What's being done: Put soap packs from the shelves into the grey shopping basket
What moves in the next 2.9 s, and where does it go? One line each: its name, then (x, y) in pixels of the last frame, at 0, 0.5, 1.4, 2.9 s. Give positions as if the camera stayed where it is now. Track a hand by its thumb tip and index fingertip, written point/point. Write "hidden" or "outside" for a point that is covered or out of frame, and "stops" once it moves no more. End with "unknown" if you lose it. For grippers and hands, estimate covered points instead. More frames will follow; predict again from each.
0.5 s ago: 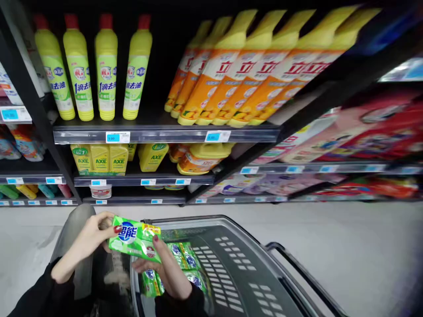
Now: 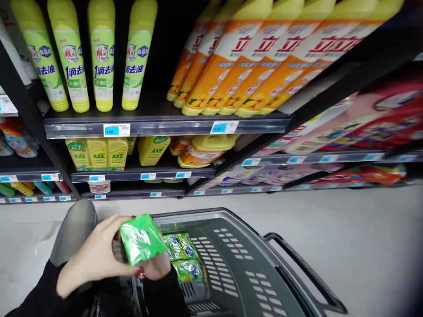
green soap pack: (142, 240) (128, 251) (158, 248) hidden
left hand: (136, 270)/(136, 221) (111, 260)/(116, 217) (96, 228)/(96, 223) outside
right hand: (150, 221)/(128, 225) (147, 262)/(139, 234) (150, 255)/(156, 252) unknown

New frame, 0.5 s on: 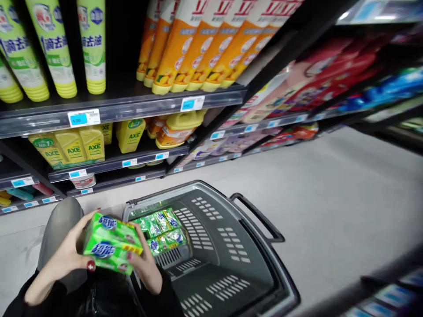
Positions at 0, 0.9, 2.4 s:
green soap pack: (112, 244) (147, 229) hidden
left hand: (94, 259)/(98, 212) (80, 227)/(81, 221) unknown
right hand: (131, 251)/(124, 223) (140, 238)/(146, 233) unknown

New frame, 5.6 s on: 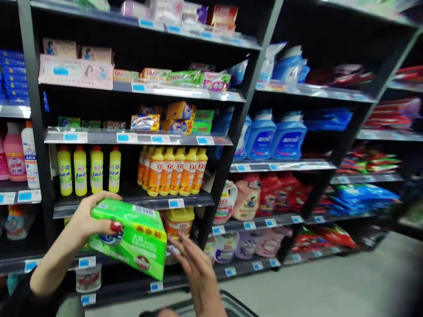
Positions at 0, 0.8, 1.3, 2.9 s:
green soap pack: (132, 236) (116, 302) (115, 293) outside
left hand: (118, 224)/(120, 201) (98, 293)/(101, 273) (101, 274)/(104, 269) outside
right hand: outside/(179, 251) (132, 296)/(129, 274) (127, 285)/(127, 274) outside

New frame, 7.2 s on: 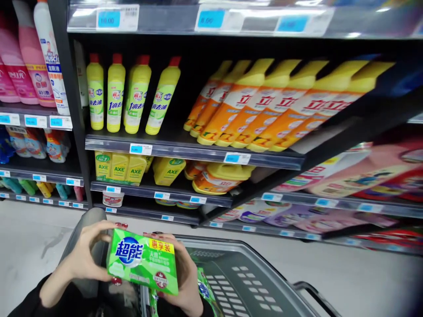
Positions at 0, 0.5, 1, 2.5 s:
green soap pack: (143, 261) (134, 238) (130, 236) (143, 228)
left hand: (112, 274)/(114, 227) (124, 232)/(113, 225) (105, 223)/(120, 215) (145, 243)/(132, 203)
right hand: (161, 287)/(159, 240) (151, 229)/(145, 224) (127, 263)/(148, 222) (161, 226)/(133, 231)

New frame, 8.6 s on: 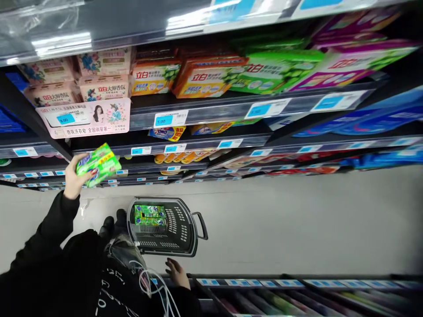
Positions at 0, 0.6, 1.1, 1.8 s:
green soap pack: (98, 166) (95, 252) (92, 230) (80, 261)
left hand: (96, 171)/(89, 156) (73, 244)/(88, 216) (67, 229)/(83, 211) (80, 253)/(87, 209)

